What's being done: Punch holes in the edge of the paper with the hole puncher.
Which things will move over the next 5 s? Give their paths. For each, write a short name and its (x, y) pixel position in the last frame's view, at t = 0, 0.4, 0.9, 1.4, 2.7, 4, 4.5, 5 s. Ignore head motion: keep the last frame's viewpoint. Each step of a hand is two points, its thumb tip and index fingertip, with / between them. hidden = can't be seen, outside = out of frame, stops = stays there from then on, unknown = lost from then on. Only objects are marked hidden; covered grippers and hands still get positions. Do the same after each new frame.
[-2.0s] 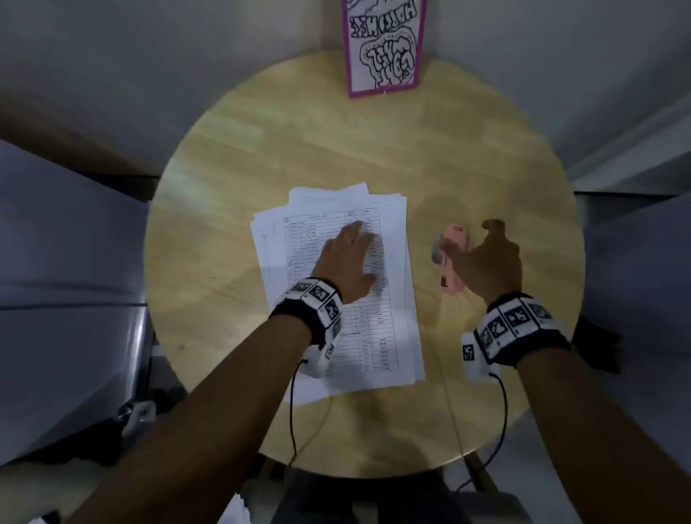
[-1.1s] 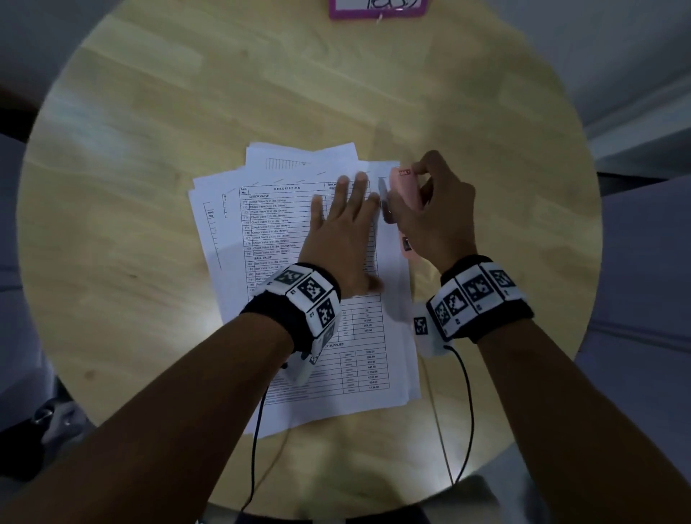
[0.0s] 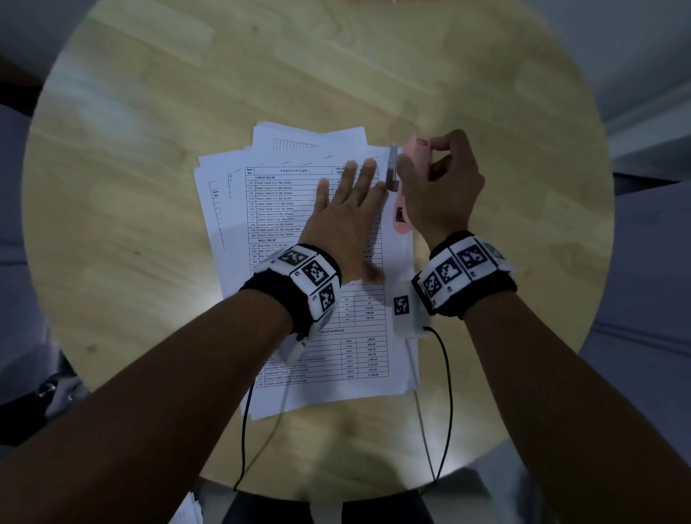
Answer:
pink hole puncher: (410, 182) (413, 162) (405, 185) (395, 188) (385, 186) (369, 167) (366, 166) (357, 181)
left hand: (386, 278)/(380, 176) (385, 279)/(381, 182) (384, 274)/(378, 180) (389, 275)/(353, 170) (374, 276)/(354, 169) (361, 275)/(339, 173) (360, 271)/(341, 170) (349, 275)/(319, 179)
right hand: (409, 152)/(427, 154) (412, 130)/(432, 137) (399, 166)/(415, 157) (386, 166)/(404, 160) (373, 162)/(392, 154) (353, 148)/(375, 139) (352, 142)/(375, 138) (333, 166)/(357, 152)

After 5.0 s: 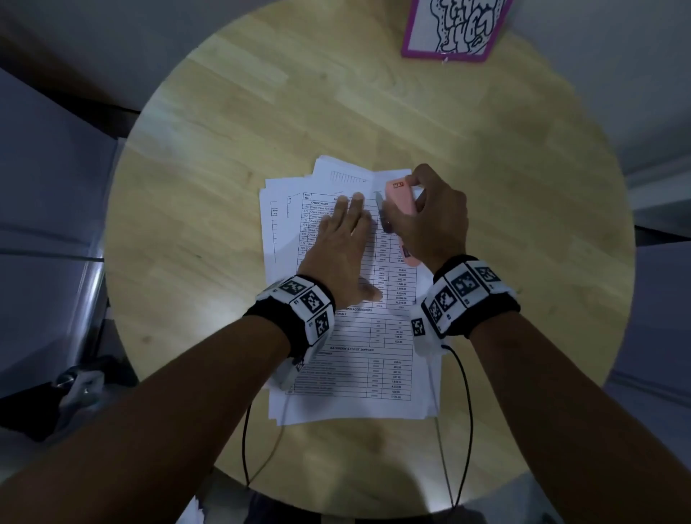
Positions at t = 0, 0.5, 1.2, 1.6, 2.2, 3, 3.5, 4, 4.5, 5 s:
pink hole puncher: (403, 212) (399, 202) (397, 191) (395, 204) (383, 214) (379, 197) (374, 207) (363, 210) (358, 191) (356, 190)
left hand: (386, 295)/(367, 207) (386, 295)/(366, 208) (384, 295)/(365, 212) (384, 290)/(359, 211) (372, 303)/(347, 215) (369, 305)/(350, 218) (356, 286)/(346, 218) (354, 286)/(321, 210) stops
right hand: (382, 197)/(404, 187) (383, 186)/(404, 181) (386, 170)/(405, 170) (375, 179)/(398, 175) (359, 199)/(384, 193) (369, 176)/(388, 172) (349, 186)/(376, 182) (339, 195)/(365, 185) (340, 184)/(360, 173) (342, 183)/(361, 170)

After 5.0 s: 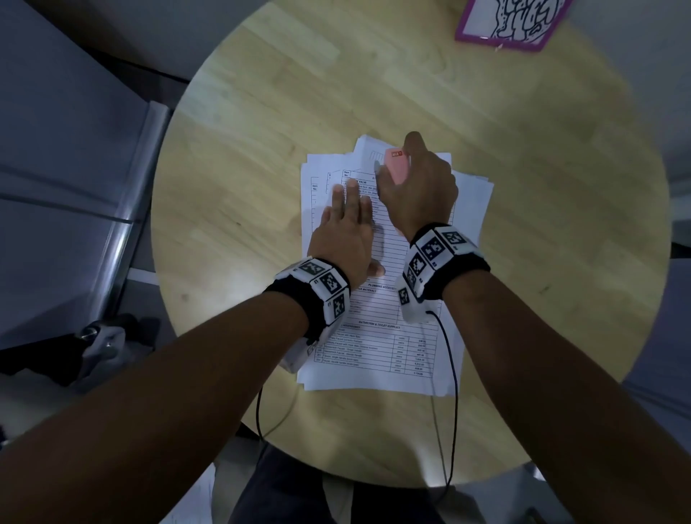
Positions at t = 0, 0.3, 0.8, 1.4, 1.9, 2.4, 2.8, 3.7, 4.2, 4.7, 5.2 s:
pink hole puncher: (396, 173) (397, 169) (395, 154) (381, 187) (377, 175) (375, 168) (372, 165) (372, 184) (366, 205) (364, 188) (355, 176)
left hand: (383, 265)/(362, 192) (383, 265)/(361, 192) (384, 266)/(362, 192) (364, 260)/(331, 186) (370, 257)/(341, 185) (370, 257)/(342, 185) (366, 256)/(341, 185) (357, 203)/(351, 187) (323, 195)/(325, 197) (329, 245)/(337, 240) (330, 234)/(337, 211)
right hand: (384, 165)/(404, 153) (383, 158)/(403, 149) (384, 141)/(401, 130) (364, 175)/(383, 163) (360, 170)/(380, 153) (355, 158)/(379, 149) (355, 140)/(379, 135) (351, 166)/(377, 160) (348, 197)/(366, 180) (345, 176)/(364, 166) (338, 163)/(358, 158)

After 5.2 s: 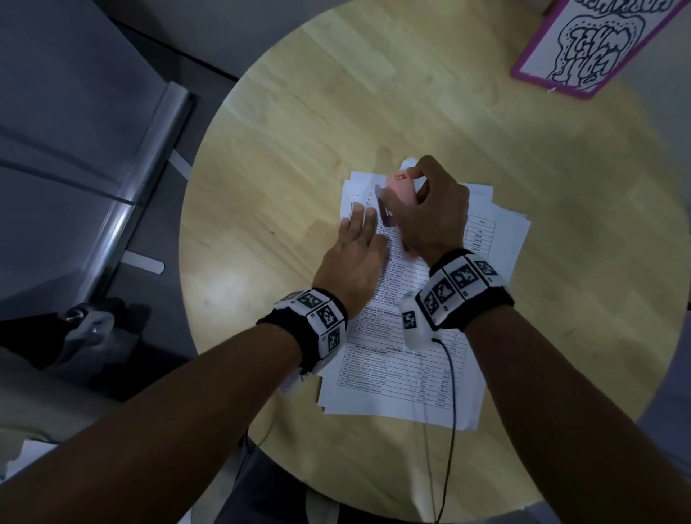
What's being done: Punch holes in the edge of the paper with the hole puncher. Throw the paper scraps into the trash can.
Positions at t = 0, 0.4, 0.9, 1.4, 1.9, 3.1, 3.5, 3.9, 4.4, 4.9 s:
pink hole puncher: (402, 201) (398, 182) (416, 196) (413, 216) (394, 250) hidden hidden hidden hidden hidden
left hand: (368, 256)/(375, 233) (375, 252)/(380, 233) (362, 199)/(368, 203) (388, 219)/(396, 224) (353, 193)/(357, 196) unknown
right hand: (387, 186)/(407, 183) (382, 163)/(404, 163) (400, 168)/(423, 167) (400, 188)/(425, 189) (377, 231)/(396, 226) unknown

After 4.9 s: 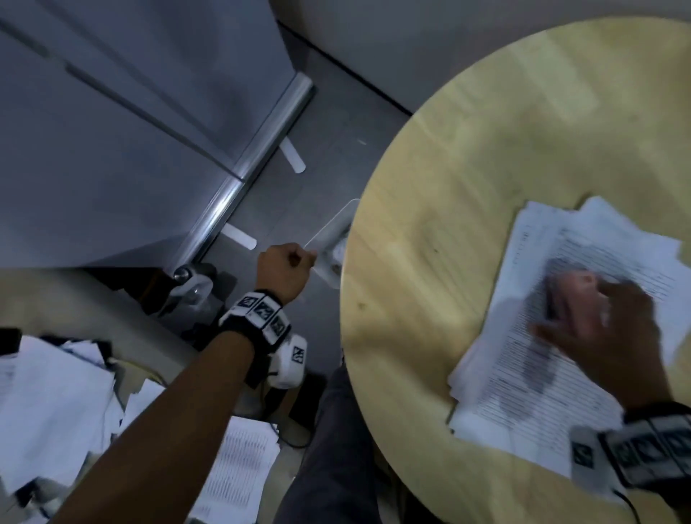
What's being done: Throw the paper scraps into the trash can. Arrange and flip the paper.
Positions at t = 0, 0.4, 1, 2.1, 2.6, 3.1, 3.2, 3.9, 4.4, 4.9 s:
pink hole puncher: hidden (588, 306) (688, 344) outside stops
stack of printed paper sheets: (572, 346) (572, 346) (572, 346) (569, 332) (553, 329) (571, 344) (562, 337) outside outside outside

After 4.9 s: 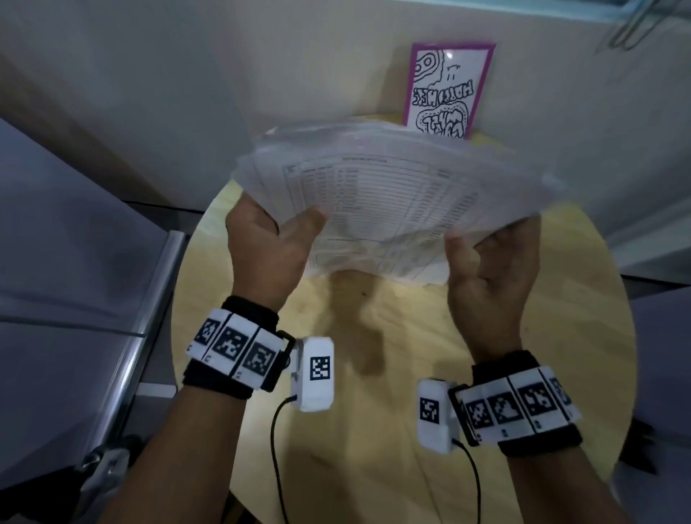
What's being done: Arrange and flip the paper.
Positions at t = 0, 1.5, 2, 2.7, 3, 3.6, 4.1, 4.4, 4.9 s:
stack of printed paper sheets: (389, 201) (389, 203) (380, 200) (384, 229) (358, 263) (370, 278) (357, 244) (363, 243) (362, 259)
left hand: (323, 208)/(301, 211) (312, 212)/(292, 173) (303, 191)/(289, 167) (291, 230)/(289, 222) (297, 246)/(312, 235) (253, 255)/(231, 229) (240, 255)/(234, 238) (268, 279)/(261, 257) (264, 289)/(254, 268)
right hand: (455, 228)/(487, 202) (452, 225)/(464, 198) (454, 207)/(462, 181) (450, 233)/(469, 217) (426, 241)/(448, 200) (461, 255)/(458, 259) (453, 260)/(454, 247) (440, 284)/(445, 268) (433, 280)/(449, 290)

